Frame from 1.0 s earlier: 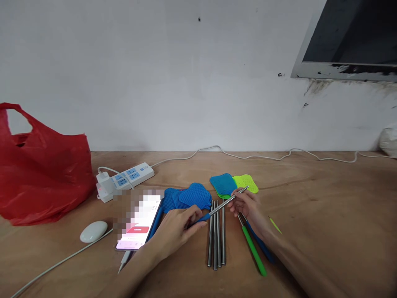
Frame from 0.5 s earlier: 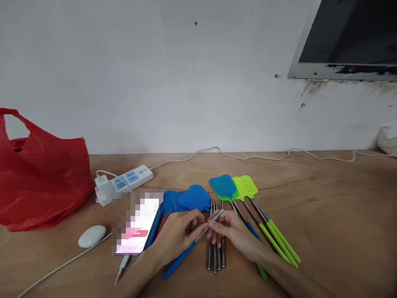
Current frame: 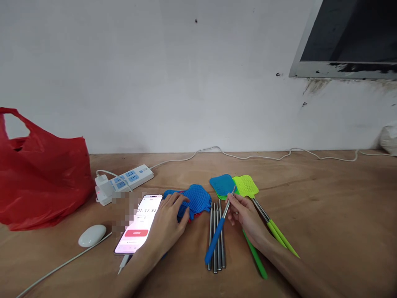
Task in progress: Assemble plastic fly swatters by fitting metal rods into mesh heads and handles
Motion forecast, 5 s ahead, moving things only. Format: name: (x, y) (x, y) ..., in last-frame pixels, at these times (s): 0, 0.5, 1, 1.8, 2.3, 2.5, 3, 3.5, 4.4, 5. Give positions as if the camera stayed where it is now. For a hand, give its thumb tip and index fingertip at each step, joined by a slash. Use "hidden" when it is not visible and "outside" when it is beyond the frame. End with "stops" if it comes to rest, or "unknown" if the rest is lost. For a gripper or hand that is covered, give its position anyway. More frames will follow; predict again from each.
metal rod with blue handle: (221, 223) (244, 226) (247, 230) (246, 203) (245, 204) (244, 203) (245, 207) (245, 206) (215, 213) (205, 216)
blue mesh swatter head: (196, 198) (194, 202) (193, 206) (196, 204) (196, 204) (196, 204) (196, 204) (196, 203) (247, 175) (251, 182)
left hand: (188, 206)/(189, 203) (195, 215)/(193, 203) (198, 222)/(196, 201) (184, 207)/(197, 197) (179, 209)/(198, 198) (178, 210)/(199, 200) (182, 209)/(201, 202) (187, 205)/(195, 190) (207, 221)/(203, 230) (202, 208)/(204, 228)
right hand: (227, 194)/(227, 205) (226, 193)/(226, 208) (224, 198)/(223, 213) (229, 198)/(222, 194) (227, 202)/(219, 198) (228, 202)/(219, 199) (228, 205)/(218, 202) (225, 203)/(219, 200) (231, 193)/(225, 196) (227, 199)/(222, 197)

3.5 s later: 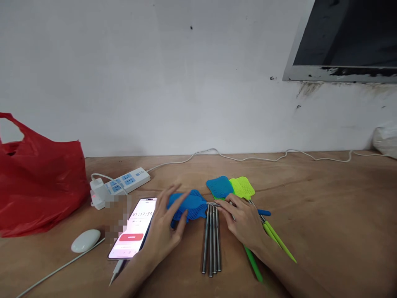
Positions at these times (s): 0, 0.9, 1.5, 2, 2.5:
metal rod with blue handle: (241, 209) (210, 216) (200, 219) (199, 225) (199, 226)
blue mesh swatter head: (192, 206) (241, 177) (245, 184) (238, 191) (243, 186)
left hand: (182, 208)/(190, 194) (202, 224)/(199, 234) (197, 211)/(200, 232) (207, 225)/(198, 239) (205, 224)/(198, 239)
right hand: (221, 205)/(215, 203) (225, 195)/(221, 198) (222, 201)/(218, 200) (218, 205)/(217, 207) (225, 198)/(226, 203)

